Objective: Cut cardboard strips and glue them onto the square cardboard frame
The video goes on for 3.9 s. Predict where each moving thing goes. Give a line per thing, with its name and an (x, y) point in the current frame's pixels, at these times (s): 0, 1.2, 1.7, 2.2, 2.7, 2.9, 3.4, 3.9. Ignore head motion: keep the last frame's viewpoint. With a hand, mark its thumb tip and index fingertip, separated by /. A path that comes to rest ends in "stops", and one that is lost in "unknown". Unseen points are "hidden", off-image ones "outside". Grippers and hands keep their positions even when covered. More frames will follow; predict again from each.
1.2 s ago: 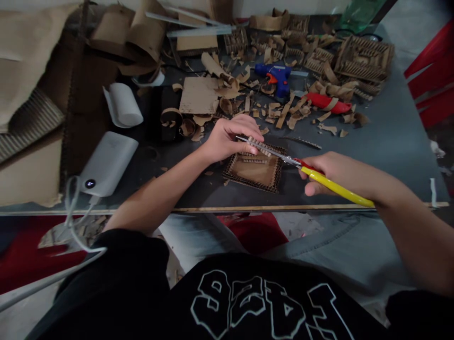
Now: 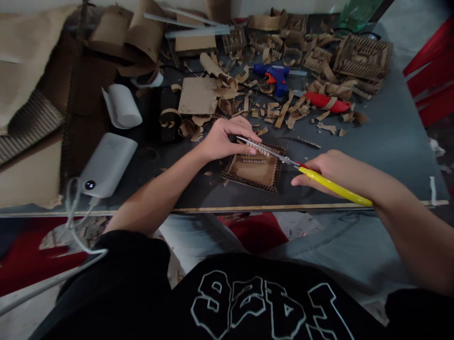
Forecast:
red and yellow scissors: (302, 168) (331, 130) (326, 132) stops
narrow corrugated cardboard strip: (258, 147) (253, 171) (253, 171) hidden hidden hidden hidden hidden
left hand: (257, 156)/(260, 143) (249, 168)/(262, 147) (257, 156)/(261, 152) (231, 111)/(241, 110) (225, 109)/(229, 105) (225, 110)/(229, 108) stops
right hand: (284, 177)/(313, 187) (327, 141)/(347, 124) (264, 179)/(263, 161) (265, 177)/(260, 158) (266, 187)/(256, 166) (271, 159)/(264, 144) (235, 72)/(233, 73) unknown

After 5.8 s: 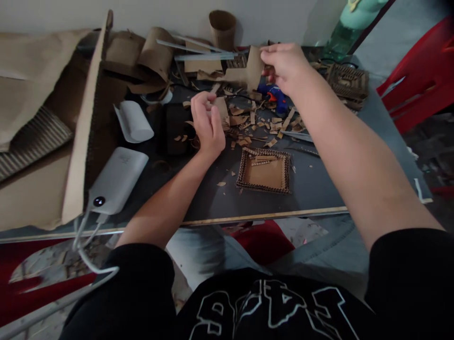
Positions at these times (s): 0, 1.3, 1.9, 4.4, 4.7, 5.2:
long torn cardboard piece: (245, 72) (231, 78) stops
flat square cardboard sheet: (219, 110) (210, 98) stops
left hand: (209, 106)/(218, 95) (262, 160)/(260, 159) (260, 156)/(261, 155) (241, 118)/(235, 130) (247, 120)/(237, 131) (246, 122)/(239, 119)
right hand: (261, 56)/(257, 53) (222, 105)/(222, 109) (234, 113)/(235, 115) (246, 121)/(237, 113) (262, 94)/(254, 104) (257, 111)/(266, 72)

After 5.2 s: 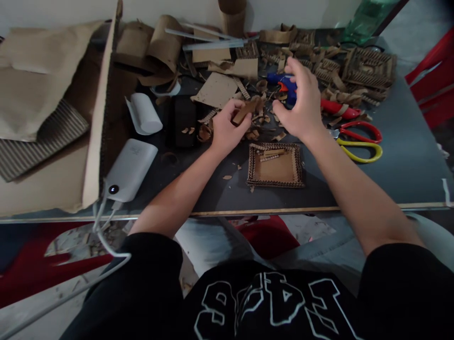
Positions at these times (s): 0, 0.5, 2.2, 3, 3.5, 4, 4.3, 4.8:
red and yellow scissors: (339, 137) (339, 137) (339, 137) (339, 137) (340, 134) (339, 143) (338, 152) (326, 156)
small brown cardboard scrap: (248, 110) (251, 104) (257, 111) stops
rectangular thin cardboard piece: (156, 79) (156, 79) (180, 51) (264, 125) (259, 132) (268, 138) (269, 139) (272, 143)
left hand: (254, 114)/(246, 111) (245, 104)/(243, 116) (173, 57)/(156, 50) (263, 119)/(250, 123) (262, 123)/(263, 126) (276, 127)/(270, 134) (276, 126)/(271, 136) (283, 130)/(274, 139)
right hand: (266, 102)/(278, 58) (258, 123)/(264, 126) (275, 111)/(266, 108) (291, 108)/(287, 121) (356, 148)/(352, 138) unknown

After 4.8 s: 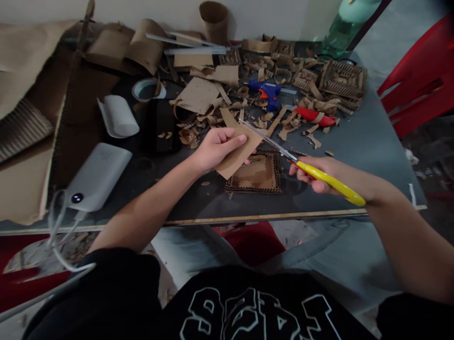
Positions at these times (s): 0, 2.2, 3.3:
red and yellow scissors: (299, 163) (306, 150) (295, 175)
rectangular thin cardboard piece: (239, 151) (236, 146) (239, 161)
left hand: (254, 137)/(250, 145) (253, 139)/(248, 143) (259, 151)/(247, 160)
right hand: (301, 187)/(293, 177) (299, 164)/(295, 169) (290, 197)/(294, 189)

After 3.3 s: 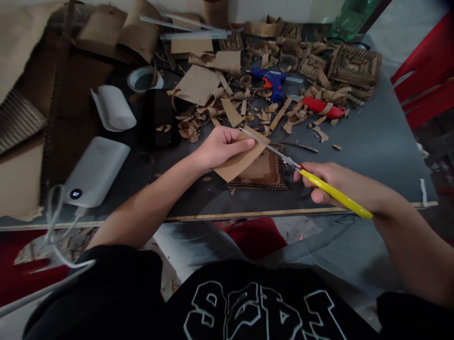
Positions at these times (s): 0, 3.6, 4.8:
left hand: (263, 144)/(251, 154) (261, 149)/(254, 157) (251, 149)/(249, 156)
right hand: (296, 193)/(299, 185) (291, 190)/(299, 193) (303, 183)/(305, 189)

